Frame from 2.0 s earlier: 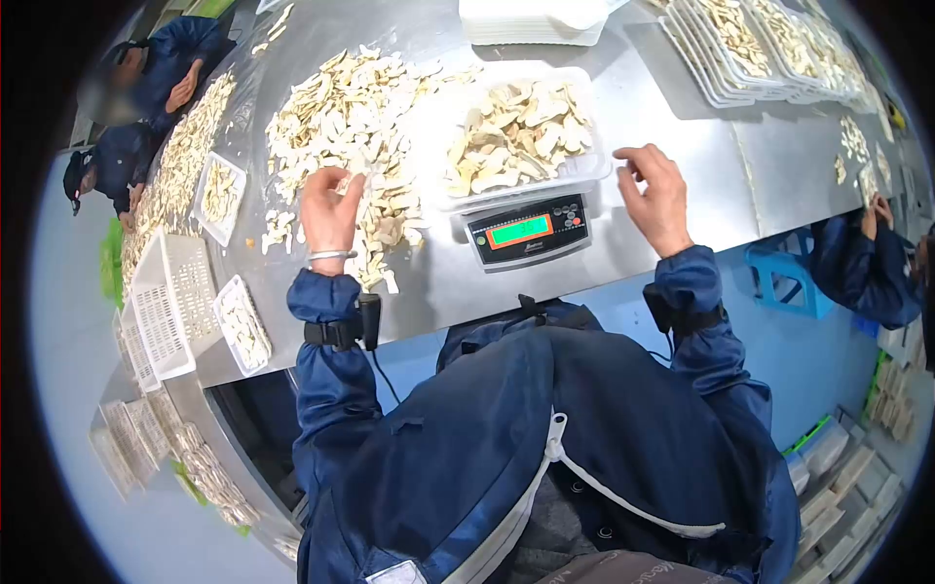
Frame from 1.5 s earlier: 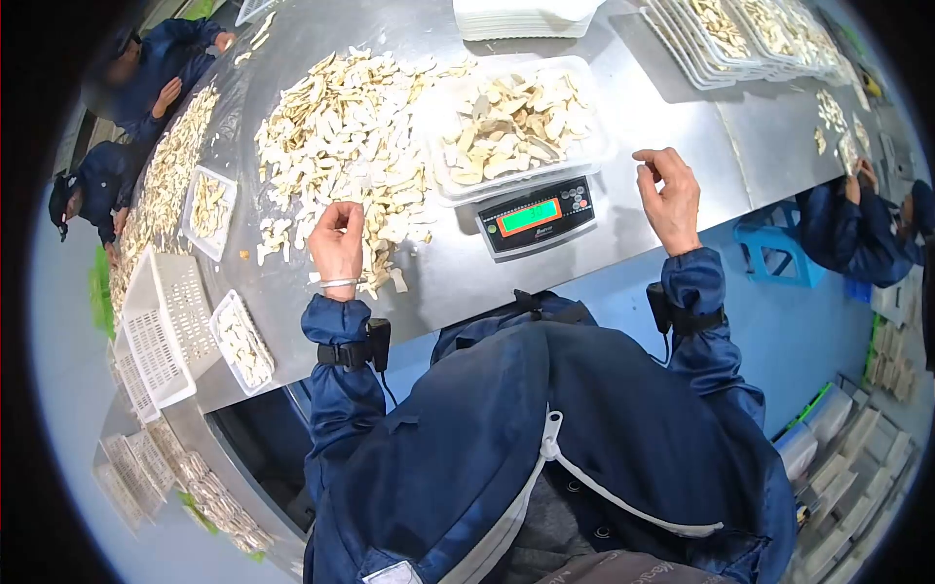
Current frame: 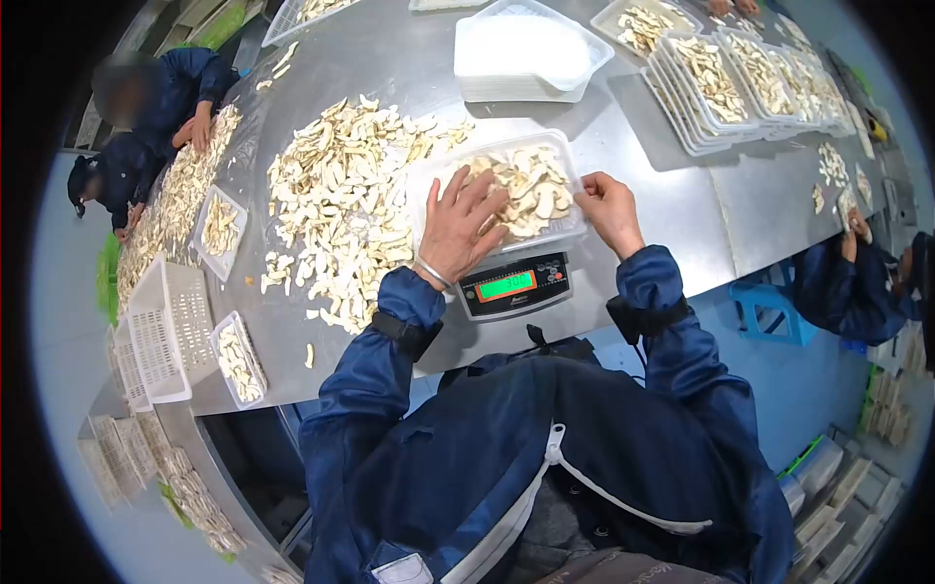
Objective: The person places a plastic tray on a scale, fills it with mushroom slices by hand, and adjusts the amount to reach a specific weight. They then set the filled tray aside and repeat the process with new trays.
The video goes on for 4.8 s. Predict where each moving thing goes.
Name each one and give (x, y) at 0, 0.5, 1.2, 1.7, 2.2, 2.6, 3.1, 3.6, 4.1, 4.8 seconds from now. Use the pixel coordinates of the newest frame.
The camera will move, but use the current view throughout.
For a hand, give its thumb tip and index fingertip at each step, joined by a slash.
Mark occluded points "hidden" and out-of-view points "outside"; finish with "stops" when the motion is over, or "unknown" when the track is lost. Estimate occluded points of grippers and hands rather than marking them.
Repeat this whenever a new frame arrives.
clear plastic tray full of mushroom slices: (504, 197) (489, 208) (639, 143) (724, 69) stops
clear ribbed plastic tray: (533, 44) (533, 44) (533, 44) (533, 44) (533, 44) (533, 44) (517, 54) (490, 201) stops
left hand: (502, 230)/(504, 193) (414, 230)/(398, 208) (444, 185)/(451, 163) (497, 194)/(493, 179) (527, 190)/(521, 178) (506, 207)/(516, 199) (406, 266)/(418, 251) (507, 287)/(501, 253) (505, 294)/(498, 267) (508, 293)/(500, 265)
right hand: (575, 199)/(577, 190) (577, 203)/(571, 197) (710, 205)/(707, 205) (746, 118)/(742, 116) (753, 138)/(748, 132) (624, 81)/(627, 90) (583, 71)/(583, 71) (517, 92)/(510, 82) (534, 72)/(533, 70) (528, 36)/(529, 30)

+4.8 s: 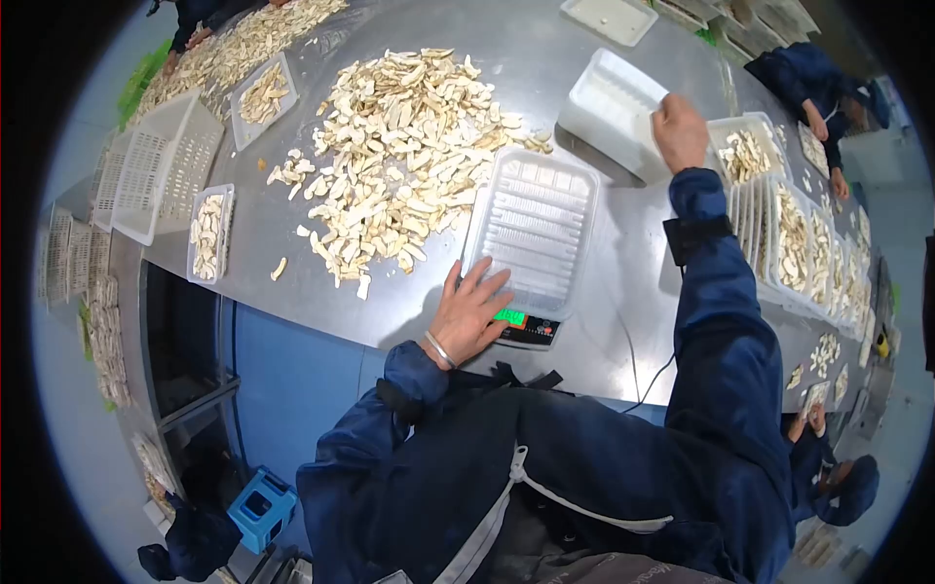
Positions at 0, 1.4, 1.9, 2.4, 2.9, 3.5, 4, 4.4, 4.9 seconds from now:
clear ribbed plastic tray: (625, 109) (540, 235) (540, 235) (540, 235) (540, 235) (540, 235) (537, 226) (525, 213) (482, 224)
clear plastic tray: (209, 234) (217, 231) (231, 212) (439, 169) (548, 171) (560, 194) (669, 123) (659, 122) (659, 122)
batch of pale mushroom slices: (207, 235) (213, 234) (228, 214) (427, 175) (548, 186) (540, 240) (536, 235) (528, 226) (484, 232)
left hand: (501, 326)/(509, 298) (221, 276)/(225, 281) (219, 275)/(223, 273) (328, 227)/(331, 227) (447, 191)/(442, 191) (469, 210)/(464, 171) (444, 232)/(444, 215) (449, 228)/(451, 217) (395, 240)/(403, 224)
right hand: (660, 112)/(663, 106) (608, 339)/(611, 330) (559, 321)/(566, 311) (586, 317)/(600, 298) (642, 231)/(645, 220) (653, 227)/(661, 225) (703, 175)/(700, 177) (662, 262)/(662, 249) (578, 271)/(590, 262)

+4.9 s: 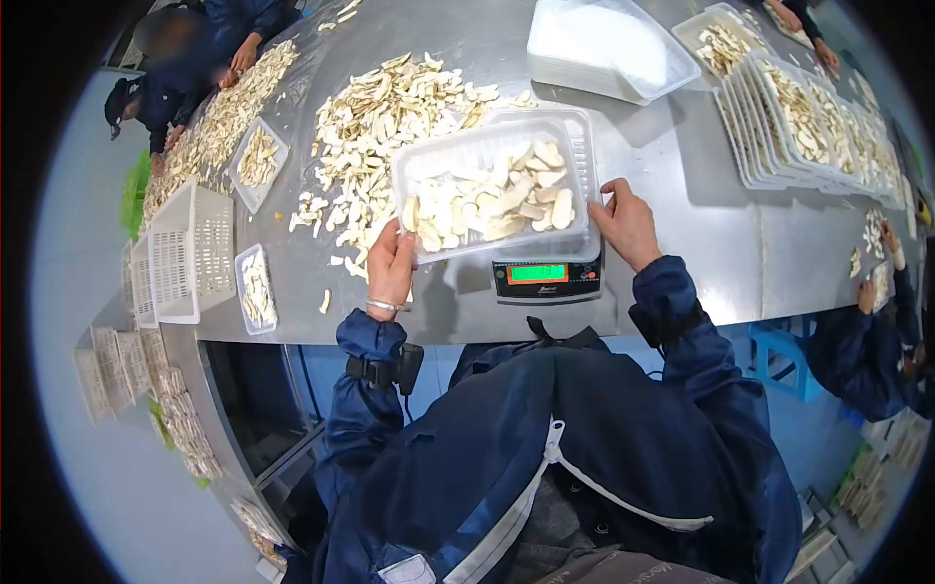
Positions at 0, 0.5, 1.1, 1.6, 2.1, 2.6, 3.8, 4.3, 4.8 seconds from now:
clear ribbed plastic tray: (551, 187) (687, 163) (535, 184) (544, 192) stops
clear ribbed plastic tray: (489, 193) (524, 201) (541, 205) stops
batch of pale mushroom slices: (489, 197) (516, 201) (523, 195) hidden hidden hidden hidden hidden hidden
large handful of mushroom slices: hidden hidden hidden (338, 143) (358, 129) (340, 158) (547, 174) (551, 185) (551, 185)
left hand: (412, 234)/(416, 218) (444, 232)/(452, 221) (356, 224)/(326, 197) (328, 179)/(304, 136) (346, 165)/(333, 112) (335, 187)/(330, 146) (519, 205)/(524, 142) (490, 179)/(495, 153) (378, 212)/(351, 177)
right hand: (597, 207)/(606, 194) (746, 174)/(748, 159) (573, 131)/(560, 111) (381, 165)/(385, 114) (391, 143)/(388, 98) (349, 174)/(339, 136) (591, 203)/(564, 151) (666, 223)/(648, 182) (682, 268)/(676, 235)

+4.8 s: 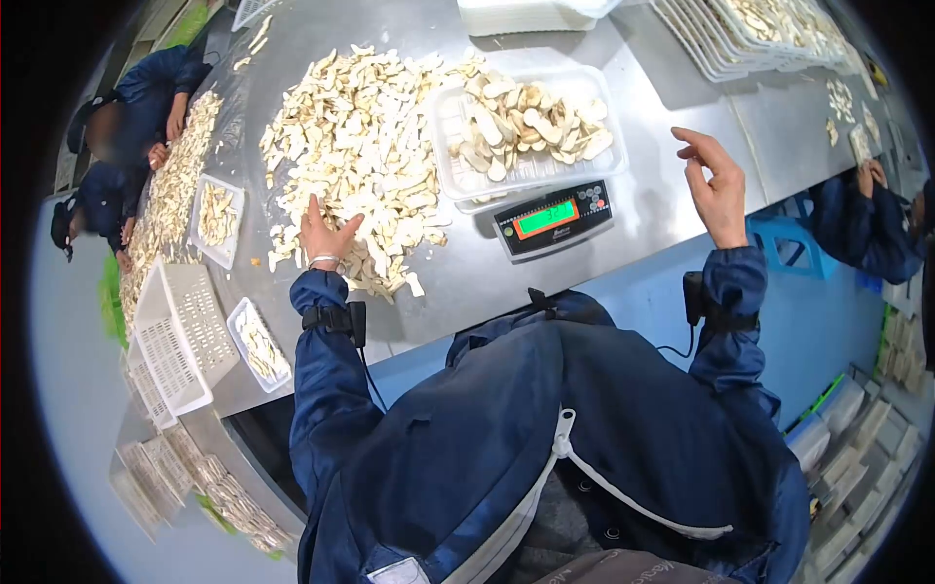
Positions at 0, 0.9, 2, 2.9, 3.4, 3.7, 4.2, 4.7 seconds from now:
small handful of mushroom slices: hidden (336, 199) (435, 133) (308, 220) (492, 104) hidden hidden hidden
left hand: (356, 215)/(317, 190) (339, 195)/(328, 181) (427, 136)/(433, 130) (292, 205)/(300, 195) (478, 109)/(512, 72) (481, 112)/(507, 96) (417, 114)/(421, 94) (404, 163)/(404, 152)
right hand: (696, 163)/(678, 132) (606, 153)/(593, 111) (606, 92)/(597, 79) (685, 122)/(673, 114) (671, 160)/(659, 150) (687, 170)/(676, 161) (675, 161)/(665, 152) (661, 150)/(650, 142)

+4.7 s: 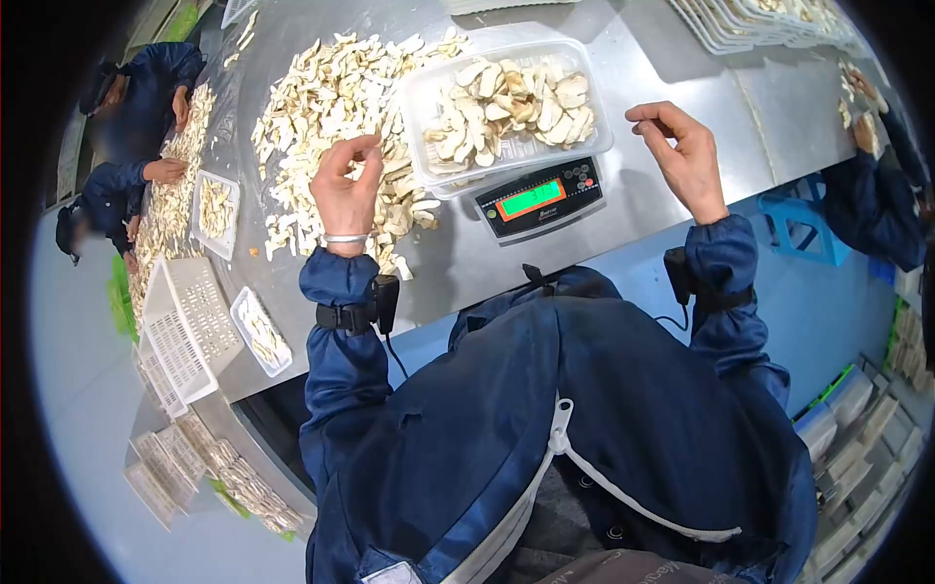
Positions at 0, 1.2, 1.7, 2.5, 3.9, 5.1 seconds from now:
few mushroom slices: hidden (453, 110) (407, 128) (399, 148) (452, 152) hidden
left hand: (373, 152)/(373, 141) (457, 119)/(451, 96) (399, 104)/(404, 86) (393, 121)/(400, 101) (434, 115)/(460, 106) (398, 114)/(396, 103)
right hand: (646, 125)/(634, 116) (535, 105)/(523, 90) (574, 66)/(563, 60) (569, 70)/(558, 65) (482, 67)/(465, 60) (662, 114)/(651, 109)

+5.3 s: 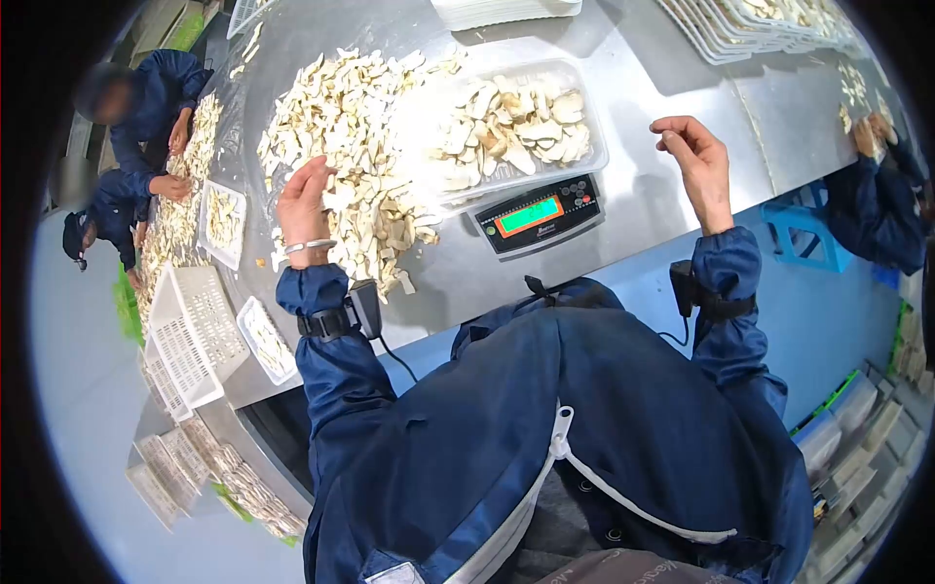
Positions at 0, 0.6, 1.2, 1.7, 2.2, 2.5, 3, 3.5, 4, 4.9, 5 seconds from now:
clear ribbed plastic tray: (504, 130) (504, 130) (491, 130) (487, 130) (496, 131) (501, 140) (546, 155) (693, 85) (647, 21) stops
clear ribbed plastic tray: (507, 145) (507, 145) (498, 143) (494, 143) (500, 145) (503, 153) (545, 163) (684, 94) (643, 33) stops
clear plastic tray: hidden hidden outside outside outside outside outside outside outside (499, 57) (499, 96)
large handful of mushroom slices: (508, 127) (508, 127) (494, 130) (486, 127) (496, 130) (500, 140) (546, 155) (697, 83) (649, 14) stops
left hand: (324, 168)/(325, 158) (328, 223)/(329, 216) (408, 165)/(390, 142) (416, 155)/(397, 131) (417, 164)/(405, 136) (416, 167)/(405, 139) (425, 158)/(423, 123) (451, 115)/(452, 95) (452, 117)/(448, 105) (417, 171)/(382, 149) (472, 174)/(431, 134)
right hand: (664, 133)/(655, 127) (653, 136)/(643, 130) (599, 127)/(607, 115) (602, 121)/(602, 106) (604, 130)/(597, 120) (605, 145)/(601, 136) (646, 181)/(643, 174) (726, 153)/(728, 151) (689, 88)/(683, 84) outside (519, 15)/(516, 10)

